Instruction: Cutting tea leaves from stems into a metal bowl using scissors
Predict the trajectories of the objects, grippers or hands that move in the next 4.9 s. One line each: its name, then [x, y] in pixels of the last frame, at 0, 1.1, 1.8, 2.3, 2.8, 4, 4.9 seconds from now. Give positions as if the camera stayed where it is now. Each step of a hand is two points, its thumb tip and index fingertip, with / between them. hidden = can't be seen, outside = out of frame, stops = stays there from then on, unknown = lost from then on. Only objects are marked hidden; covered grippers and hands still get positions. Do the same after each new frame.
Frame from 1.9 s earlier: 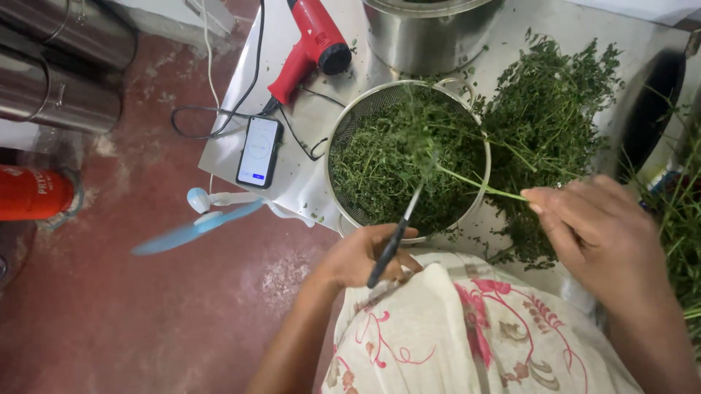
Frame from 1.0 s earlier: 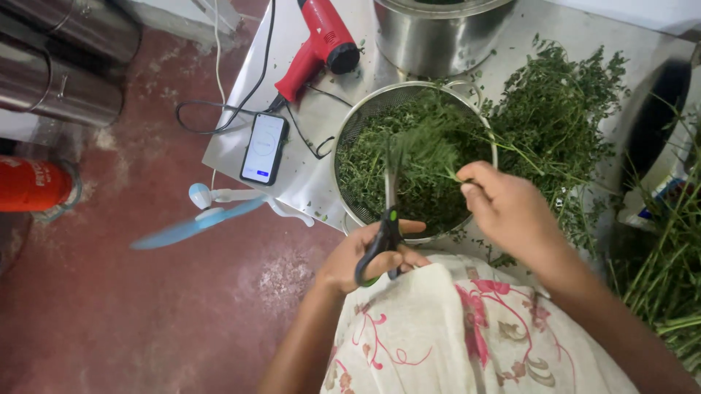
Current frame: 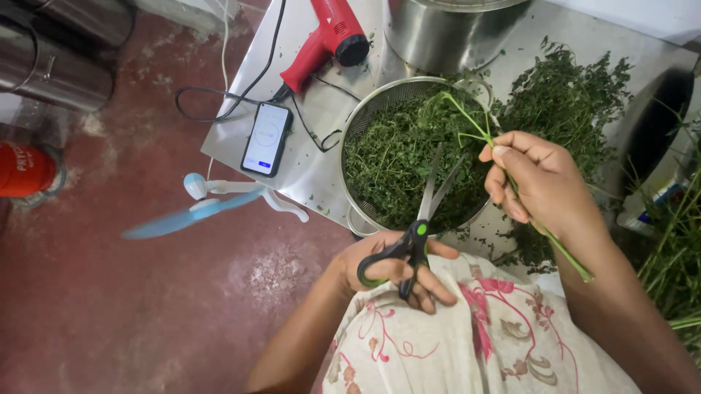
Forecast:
black and green scissors: [419, 232] [411, 216] [415, 187] [354, 209] [428, 203] [403, 205] [443, 220]
long forked leafy stem: [498, 155] [510, 177] [526, 188] [543, 171] [519, 191] hidden hidden
slender leafy stem: hidden hidden hidden hidden hidden [558, 163] [487, 155]
left hand: [414, 275]/[454, 257] [416, 254]/[432, 225] [409, 232]/[449, 194] [361, 245]/[392, 216] [426, 238]/[462, 224] [412, 240]/[426, 227] [450, 263]/[472, 242]
right hand: [496, 151]/[482, 164] [507, 176]/[493, 182] [532, 194]/[511, 201] [548, 171]/[528, 179] [522, 196]/[503, 201] [608, 178]/[599, 180] [529, 169]/[523, 159]

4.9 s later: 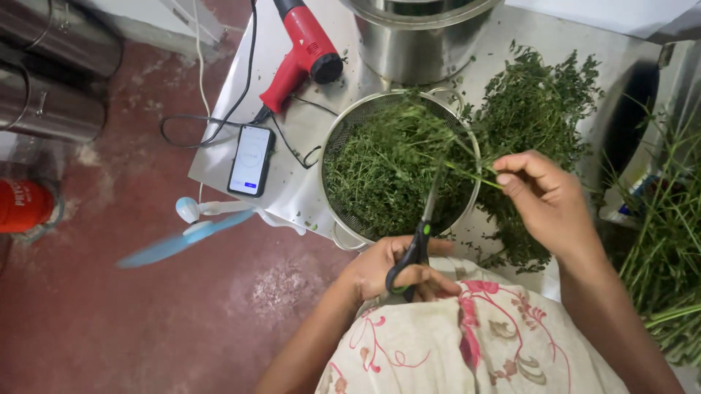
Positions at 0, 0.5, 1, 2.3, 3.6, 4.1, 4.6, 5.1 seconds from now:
black and green scissors: [423, 232] [411, 235] [411, 240] [406, 228] [388, 229] [380, 241] [395, 228] [383, 221]
slender leafy stem: [460, 166] [454, 129] [443, 129] [417, 162] [429, 163] [431, 149] [413, 185] [427, 170]
left hand: [431, 275]/[453, 251] [418, 279]/[440, 249] [402, 282]/[437, 268] [409, 264]/[431, 264] [387, 268]/[420, 247] [377, 283]/[414, 261] [384, 269]/[428, 252] [387, 254]/[412, 247]
right hand: [501, 177]/[494, 167] [490, 169]/[486, 159] [480, 167]/[487, 157] [459, 190]/[465, 185] [490, 191]/[467, 177] [485, 181]/[467, 170] [479, 198]/[456, 194] [490, 196]/[469, 188]

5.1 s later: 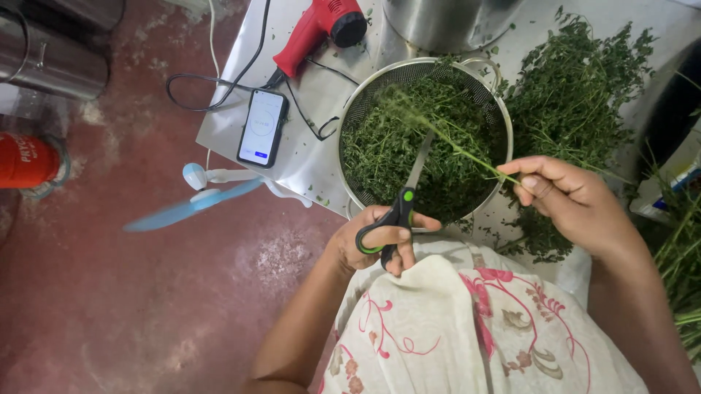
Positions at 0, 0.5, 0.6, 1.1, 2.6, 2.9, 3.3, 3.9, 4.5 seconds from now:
black and green scissors: [405, 200] [408, 211] [406, 207] [409, 205] [382, 170] [387, 166] [388, 180] [386, 194] [396, 196]
slender leafy stem: [458, 148] [477, 150] [477, 151] [478, 172] hidden hidden hidden hidden hidden
short leafy stem piece: hidden hidden hidden hidden [475, 150] [475, 150] [461, 134] [474, 140] [485, 111]
left hand: [408, 236]/[433, 230] [402, 252]/[437, 235] [400, 248]/[437, 234] [390, 253]/[440, 235] [391, 195]/[408, 190] [389, 196]/[409, 192] [387, 218]/[414, 209] [393, 242]/[419, 223] [399, 248]/[432, 229]
right hand: [525, 181]/[502, 170] [559, 172]/[533, 161] [561, 174]/[534, 163] [564, 190]/[533, 181] outside outside [510, 153]/[502, 150] [512, 156]/[507, 134] [494, 136]/[488, 132]

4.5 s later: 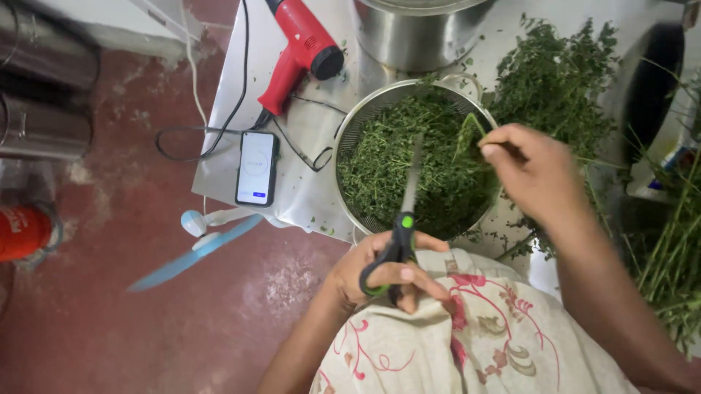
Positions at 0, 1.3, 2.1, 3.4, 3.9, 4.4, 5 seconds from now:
black and green scissors: [404, 224] [409, 233] [415, 213] [398, 215] [392, 214] [407, 217] [403, 228]
short leafy stem piece: [473, 127] [480, 153] [453, 153] hidden hidden hidden hidden
thin branching leafy sprig: hidden hidden hidden hidden [569, 151] [565, 128] [469, 161]
left hand: [417, 277]/[445, 251] [403, 271]/[431, 227] [416, 250]/[437, 229] [420, 252]/[424, 226] [417, 255]/[422, 228] [424, 268]/[448, 241] [409, 282]/[445, 262]
right hand: [487, 152]/[481, 148] [471, 120]/[470, 115] [444, 153]/[455, 149] unknown

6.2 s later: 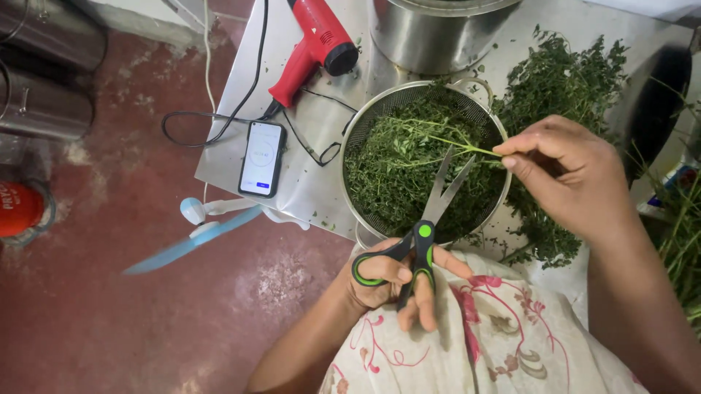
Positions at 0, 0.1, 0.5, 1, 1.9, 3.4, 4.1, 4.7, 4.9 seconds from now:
black and green scissors: [424, 232] [424, 230] [425, 221] [423, 204] [428, 224] [424, 230] [406, 221] [432, 225] [434, 224]
thin branching leafy sprig: [455, 144] [456, 145] [454, 152] [451, 155] [419, 139] [438, 126] [465, 137] [455, 149] [451, 150]
left hand: [409, 280]/[466, 276] [410, 276]/[464, 274] [413, 263]/[462, 260] [424, 239]/[451, 240] [422, 271]/[471, 251] [418, 265]/[462, 256] [412, 261]/[441, 242] [438, 261]/[461, 254] [443, 260]/[463, 255]
right hand: [508, 161]/[498, 148] [508, 161]/[500, 151] [506, 169]/[497, 164] [509, 171]/[496, 165] [466, 165]/[456, 143] [471, 157]/[478, 134] [491, 185]/[471, 163] [490, 193]/[468, 163] [487, 193]/[467, 166]

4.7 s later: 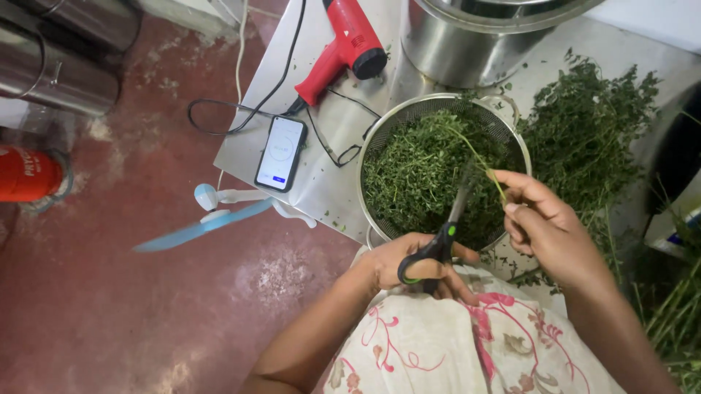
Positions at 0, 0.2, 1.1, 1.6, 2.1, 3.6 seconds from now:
black and green scissors: [448, 232] [450, 232] [425, 231] [445, 224] [426, 205] [494, 225]
thin branching leafy sprig: [480, 159] [475, 160] [487, 173] [516, 212] hidden hidden
bunch of leafy stems: [586, 129] [586, 129] [586, 129] [586, 129] [586, 129] [599, 171]
left hand: [452, 269]/[474, 265] [457, 268]/[476, 266] [419, 271]/[459, 238] [449, 262]/[467, 257] [427, 233]/[446, 230] [516, 268]/[518, 251]
right hand: [511, 206]/[491, 175] [508, 207]/[489, 177] [543, 215]/[521, 186] [578, 247]/[546, 216] outside [629, 254]/[620, 251]

